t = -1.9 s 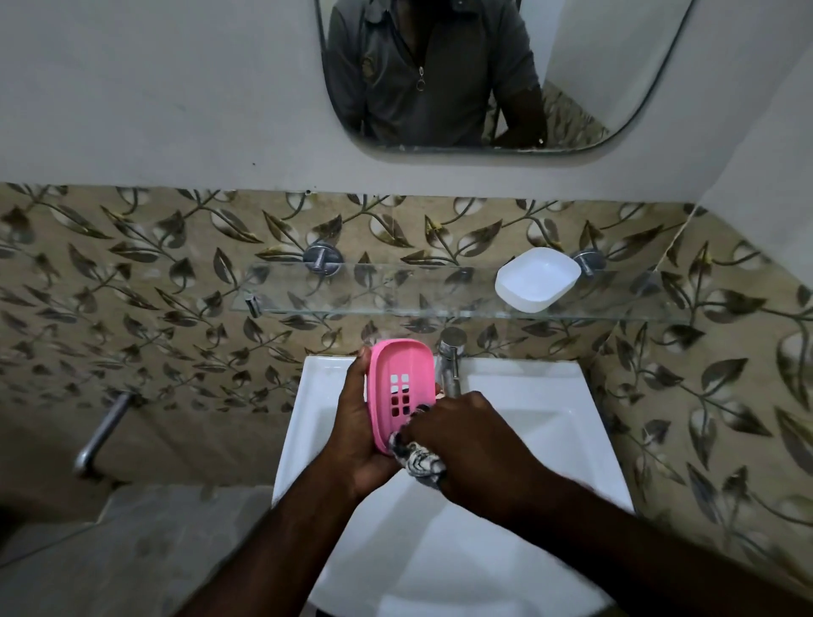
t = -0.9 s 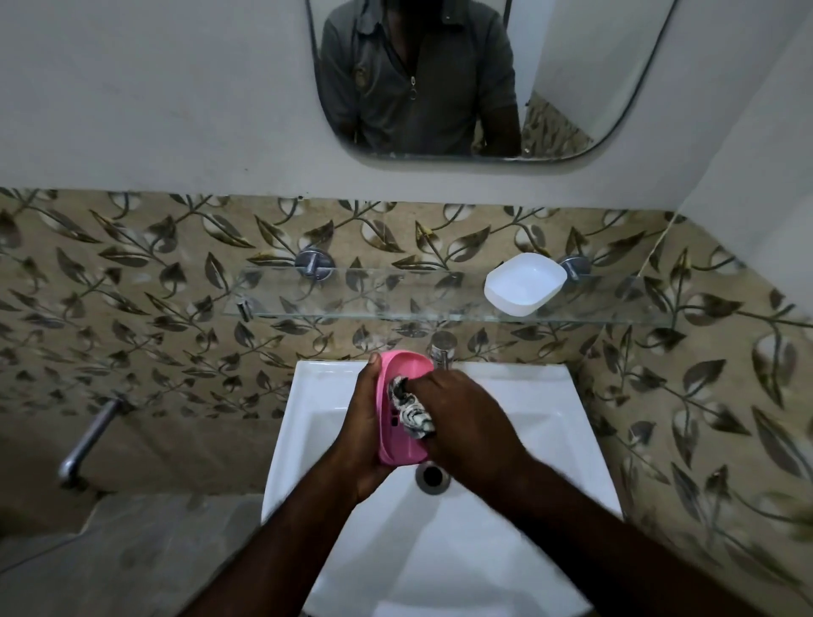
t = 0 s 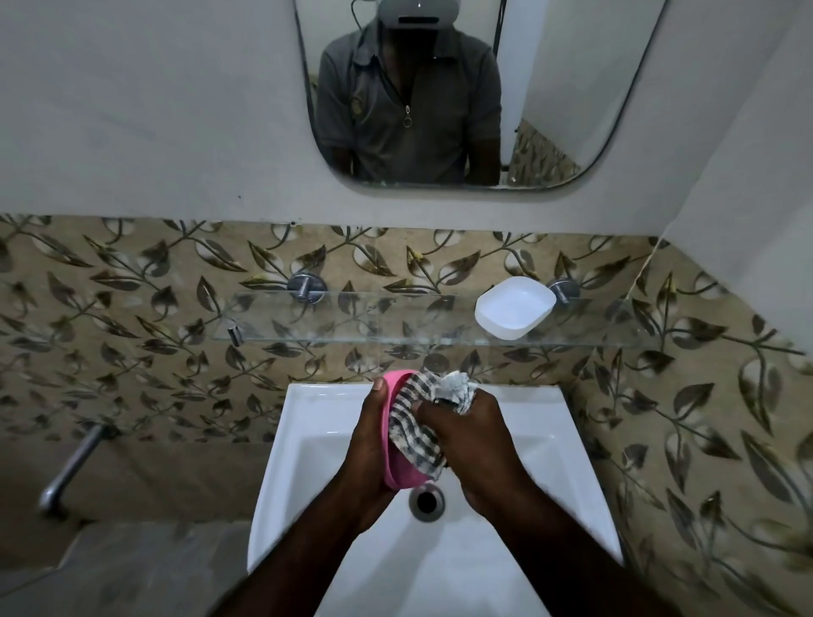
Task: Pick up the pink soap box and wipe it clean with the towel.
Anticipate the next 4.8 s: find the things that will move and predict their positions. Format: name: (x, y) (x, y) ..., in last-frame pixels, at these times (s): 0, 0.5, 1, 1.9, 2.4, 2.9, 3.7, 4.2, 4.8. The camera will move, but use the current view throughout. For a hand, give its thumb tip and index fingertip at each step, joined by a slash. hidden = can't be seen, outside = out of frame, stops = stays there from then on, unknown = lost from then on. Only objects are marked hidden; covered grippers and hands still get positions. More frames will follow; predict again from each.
pink slotted soap box base: (399, 430) (399, 396) (411, 378) (406, 388) (412, 414) (401, 403) (397, 398) stops
checkered towel: (426, 417) (420, 434) (423, 427) (475, 372) (472, 374) (427, 387) (405, 397) (428, 384) (425, 380)
left hand: (386, 383)/(436, 394) (383, 352)/(428, 378) (407, 351)/(435, 374) (434, 400)/(406, 346) (423, 441)/(440, 394) (420, 427)/(420, 412) (403, 411)/(406, 416) (400, 423)/(412, 410) (410, 418)/(421, 411)
right hand: (418, 409)/(410, 396) (433, 440)/(402, 415) (406, 429)/(406, 422) (445, 370)/(461, 351) (448, 372)/(455, 352) (439, 402)/(412, 369) (410, 401)/(383, 384) (433, 389)/(402, 353) (429, 375)/(408, 340)

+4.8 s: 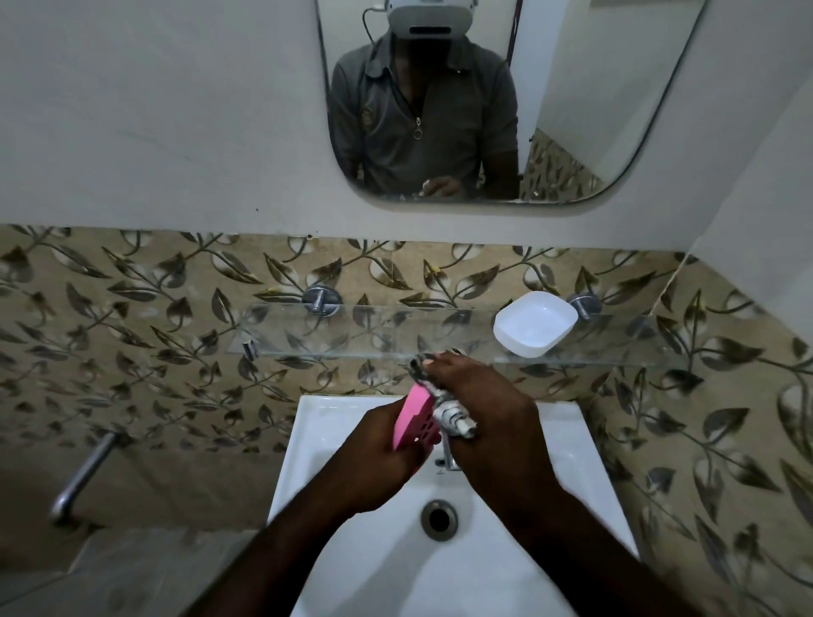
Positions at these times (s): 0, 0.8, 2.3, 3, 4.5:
pink slotted soap box base: (417, 416) (403, 403) (437, 411) (400, 424) (411, 426)
checkered towel: (446, 403) (429, 392) (496, 376) (433, 414) (429, 377)
left hand: (428, 440)/(440, 432) (416, 402)/(424, 419) (455, 460)/(439, 379) (419, 428)/(431, 444) (391, 362)/(444, 374)
right hand: (451, 397)/(428, 360) (450, 398)/(416, 361) (483, 383)/(476, 345) (443, 413)/(412, 379) (421, 386)/(413, 349)

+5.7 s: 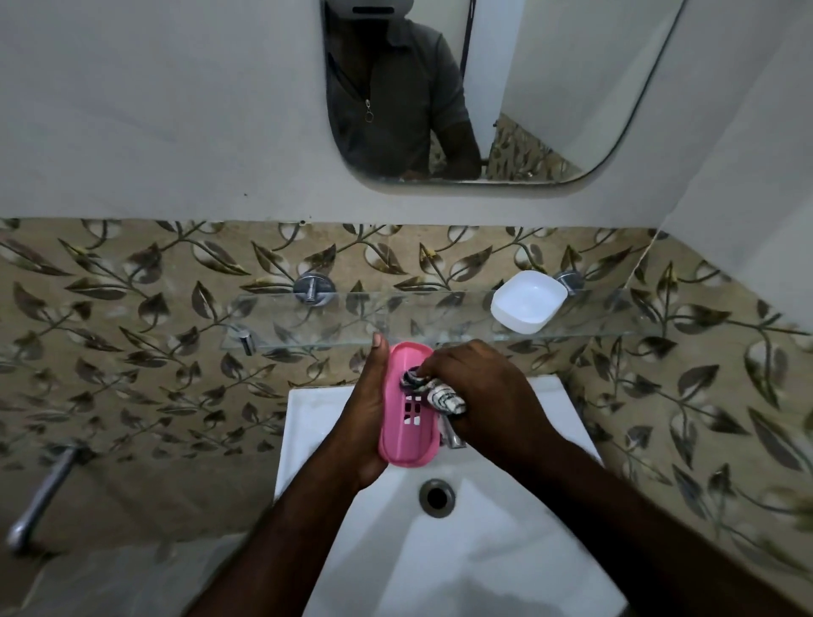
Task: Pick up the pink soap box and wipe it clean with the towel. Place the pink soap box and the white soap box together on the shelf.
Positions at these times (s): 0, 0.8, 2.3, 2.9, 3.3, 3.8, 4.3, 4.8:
pink slotted soap box base: (410, 405) (391, 421) (402, 355) (471, 303) (457, 313) (430, 317) (430, 330) (462, 355)
white soap box lid with floral print: (528, 302) (528, 302) (528, 302) (528, 302) (523, 300) (510, 301) (533, 360) (487, 360)
checkered towel: (434, 392) (397, 393) (509, 381) (608, 305) (619, 308) stops
left hand: (381, 340)/(441, 369) (366, 357)/(417, 375) (366, 306)/(418, 318) (463, 250)/(476, 267) (447, 261)/(470, 278) (421, 271)/(452, 285) (438, 294)/(418, 290) (471, 308)/(489, 323)
right hand: (438, 397)/(423, 380) (398, 404)/(384, 377) (500, 366)/(499, 352) (604, 305)/(630, 289) (513, 318)/(526, 285) (551, 279)/(533, 274) (549, 261)/(536, 285) (514, 270)/(502, 306)

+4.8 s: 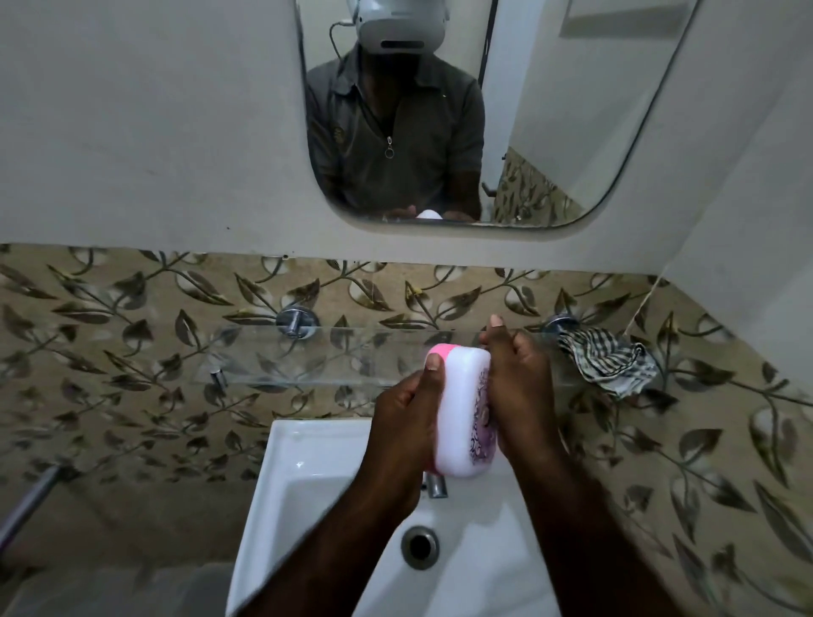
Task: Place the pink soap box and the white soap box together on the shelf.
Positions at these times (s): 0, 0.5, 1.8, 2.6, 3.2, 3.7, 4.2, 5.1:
pink slotted soap box base: (436, 405) (409, 397) (329, 391) (321, 383) stops
white soap box lid with floral print: (465, 410) (434, 397) (325, 343) stops
checkered towel: (610, 361) (610, 361) (610, 361) (610, 361) (603, 350) (600, 484) (557, 503) (539, 442)
left hand: (440, 359)/(463, 374) (415, 359)/(440, 356) (304, 365)/(295, 350) (409, 356)/(411, 349) (577, 381)/(585, 384) (584, 439)/(579, 440) (519, 475)/(518, 458) (503, 464)/(513, 436)
right hand: (493, 317)/(482, 354) (437, 352)/(440, 330) (311, 377)/(330, 345) (426, 363)/(445, 334) (592, 371)/(591, 357) (604, 422)/(571, 434) (570, 508)/(577, 488) (519, 478)/(533, 450)

